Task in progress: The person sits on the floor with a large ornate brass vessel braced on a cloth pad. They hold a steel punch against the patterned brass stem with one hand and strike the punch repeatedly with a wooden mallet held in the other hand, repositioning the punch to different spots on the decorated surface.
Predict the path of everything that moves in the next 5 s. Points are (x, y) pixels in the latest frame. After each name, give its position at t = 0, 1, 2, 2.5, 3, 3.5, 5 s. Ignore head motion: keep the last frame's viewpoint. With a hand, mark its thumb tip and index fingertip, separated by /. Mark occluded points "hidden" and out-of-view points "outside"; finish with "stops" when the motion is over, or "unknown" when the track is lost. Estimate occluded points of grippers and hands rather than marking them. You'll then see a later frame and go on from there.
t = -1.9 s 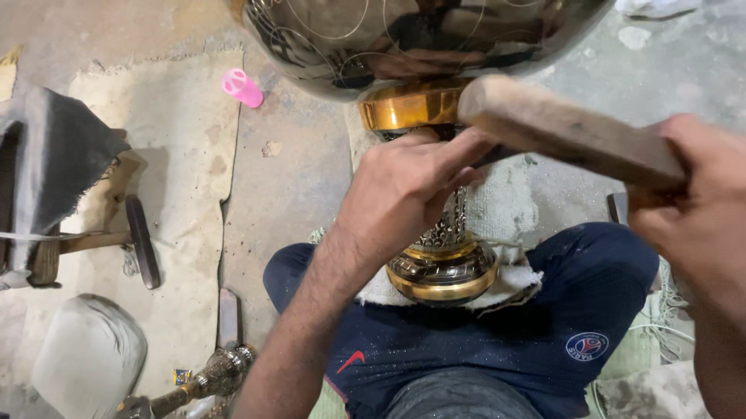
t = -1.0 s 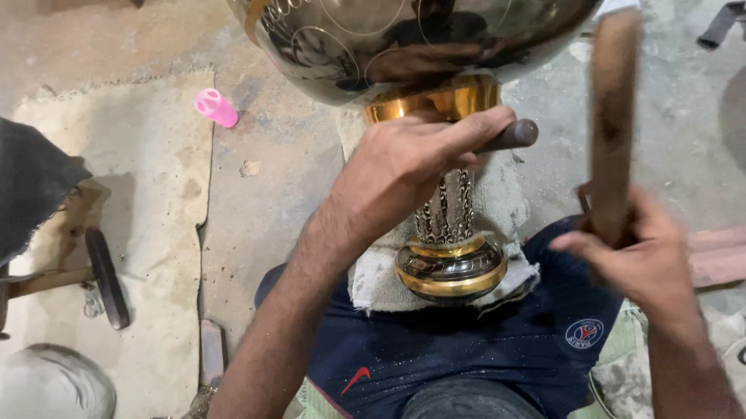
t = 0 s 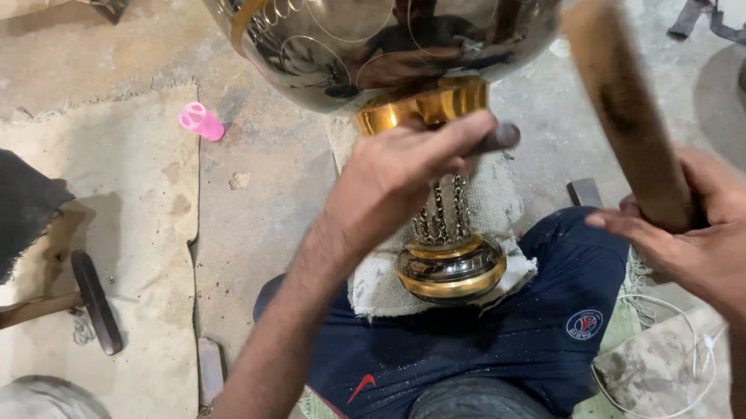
wooden mallet stick: (632, 122) (601, 140) (601, 133) (618, 147) (681, 71) (603, 74) (659, 97)
steel punch: (490, 141) (484, 138) (491, 146) (495, 152) (468, 131) (459, 127) (455, 131)
left hand: (460, 144)/(494, 116) (459, 162)/(483, 110) (457, 160)/(494, 119) (467, 162)/(499, 130) (451, 145)/(463, 106) (445, 145)/(445, 109) (437, 151)/(446, 119)
right hand: (599, 223)/(628, 162) (628, 205)/(651, 204) (614, 189)/(636, 181) (648, 179)/(657, 175) (668, 138)/(698, 108) (638, 138)/(670, 95) (657, 133)/(658, 108)

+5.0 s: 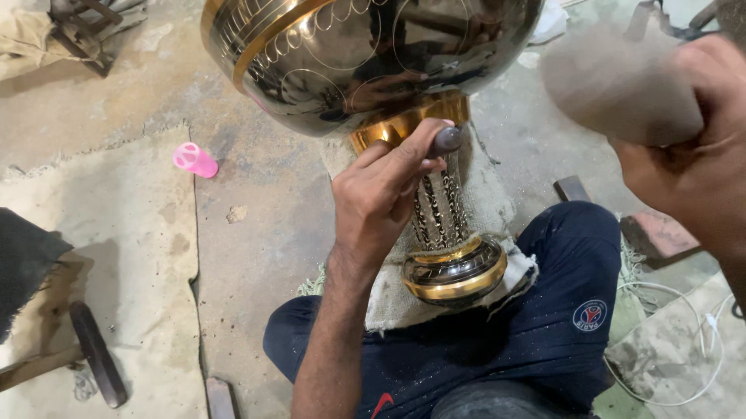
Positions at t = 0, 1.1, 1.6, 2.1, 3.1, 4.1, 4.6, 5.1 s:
wooden mallet stick: (624, 93) (566, 60) (425, 96) (445, 143) (356, 195) (382, 138) (477, 80) (579, 19)
steel punch: (443, 143) (381, 157) (382, 176) hidden hidden (357, 198) (352, 302) (338, 234)
left hand: (428, 164)/(434, 132) (404, 157)/(384, 135) (404, 170)/(380, 153) (390, 191)/(379, 182) (394, 194)/(392, 188) (374, 195)/(350, 186) (378, 282)/(345, 285) (359, 230)/(323, 221)
right hand: (628, 126)/(624, 103) (606, 131)/(625, 92) (554, 91)/(534, 54) (564, 99)/(537, 91) (543, 109)/(512, 92) (519, 80)/(495, 54) unknown

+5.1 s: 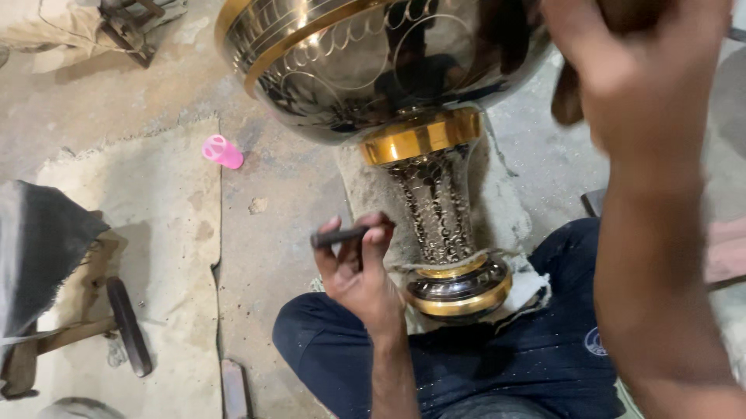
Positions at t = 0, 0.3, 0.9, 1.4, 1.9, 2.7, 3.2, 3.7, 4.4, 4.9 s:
wooden mallet stick: (612, 29) (636, 157) (488, 53) (409, 147) (461, 108) (378, 201) (399, 185) (407, 204) (434, 180) (474, 108)
steel punch: (350, 234) (363, 189) (393, 192) (395, 194) (410, 206) hidden hidden hidden hidden (422, 196)
left hand: (370, 232)/(336, 221) (395, 194)/(361, 175) (423, 191)/(391, 168) (430, 193)/(402, 177) (433, 197)/(419, 184) (407, 209)/(399, 201) (409, 212)/(403, 203) (410, 211)/(402, 199) (418, 201)/(409, 195) (432, 199)/(422, 173)
right hand: (602, 16)/outside (528, 184)/(532, 180) (598, 100)/(599, 59) (520, 144)/(471, 85) (571, 100)/(554, 72) (550, 161)/(509, 119) (550, 155)/(513, 126) (569, 143)/(527, 116) (590, 128)/(551, 109) (668, 87)/(617, 65)

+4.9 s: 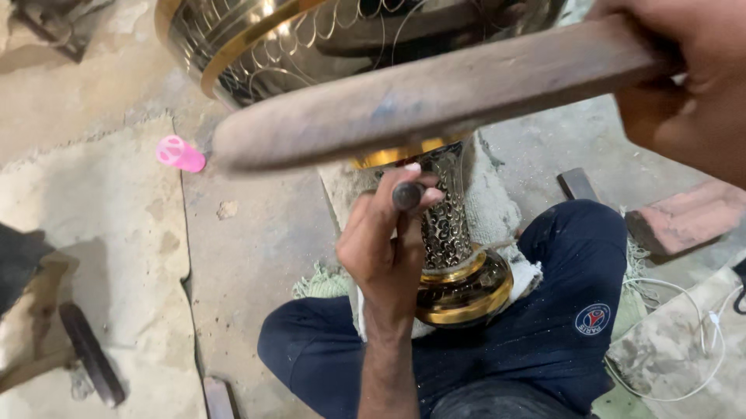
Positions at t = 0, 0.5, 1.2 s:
wooden mallet stick: (455, 95) (406, 149) (404, 173)
left hand: (419, 195)/(408, 169) (408, 191)/(383, 163) (404, 196)/(397, 191)
right hand: (649, 67)/(600, 45) (568, 55)/(525, 64) (558, 123)/(530, 95)

